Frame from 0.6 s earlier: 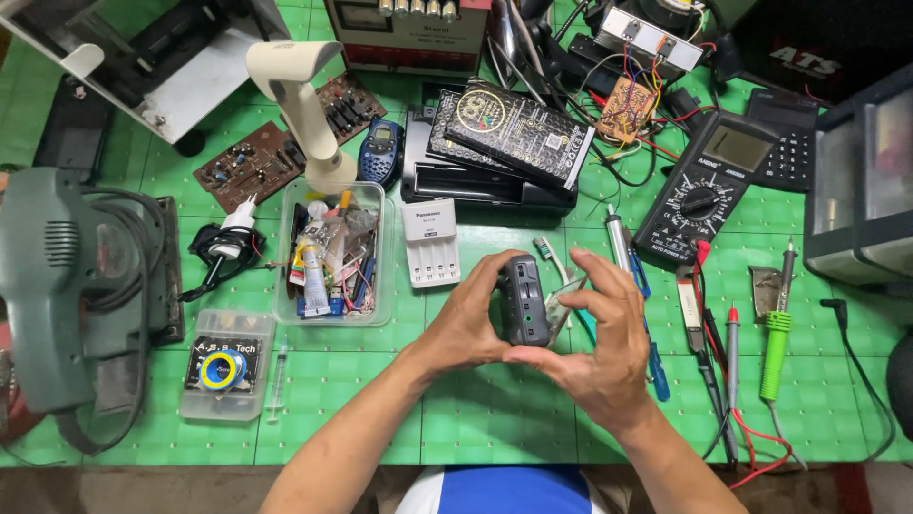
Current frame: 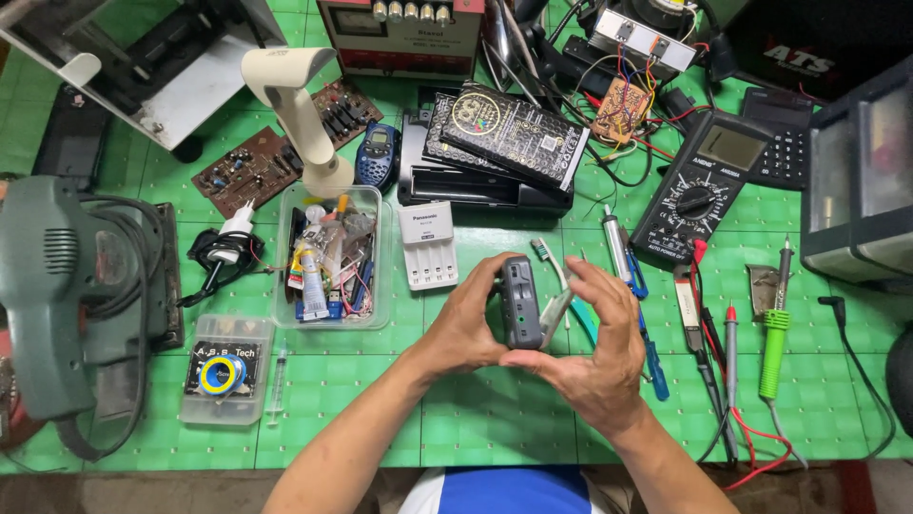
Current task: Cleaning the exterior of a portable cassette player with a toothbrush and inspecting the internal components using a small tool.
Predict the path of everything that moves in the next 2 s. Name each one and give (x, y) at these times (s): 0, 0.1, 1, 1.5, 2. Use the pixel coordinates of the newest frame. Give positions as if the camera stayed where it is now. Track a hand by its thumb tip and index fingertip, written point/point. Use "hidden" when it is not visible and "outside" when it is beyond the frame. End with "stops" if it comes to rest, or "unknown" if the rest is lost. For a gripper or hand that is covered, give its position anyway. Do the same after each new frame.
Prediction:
silver and grey portable cassette player: (524, 303) (519, 297) (510, 284) (494, 294) (495, 274)
left hand: (534, 359)/(521, 257) (534, 354)/(520, 257) (498, 327)/(518, 257) (484, 337)/(525, 255) (510, 327)/(520, 269)
right hand: (504, 363)/(577, 284) (510, 365)/(588, 271) (505, 358)/(561, 280) (502, 368)/(534, 291) (520, 324)/(547, 262)

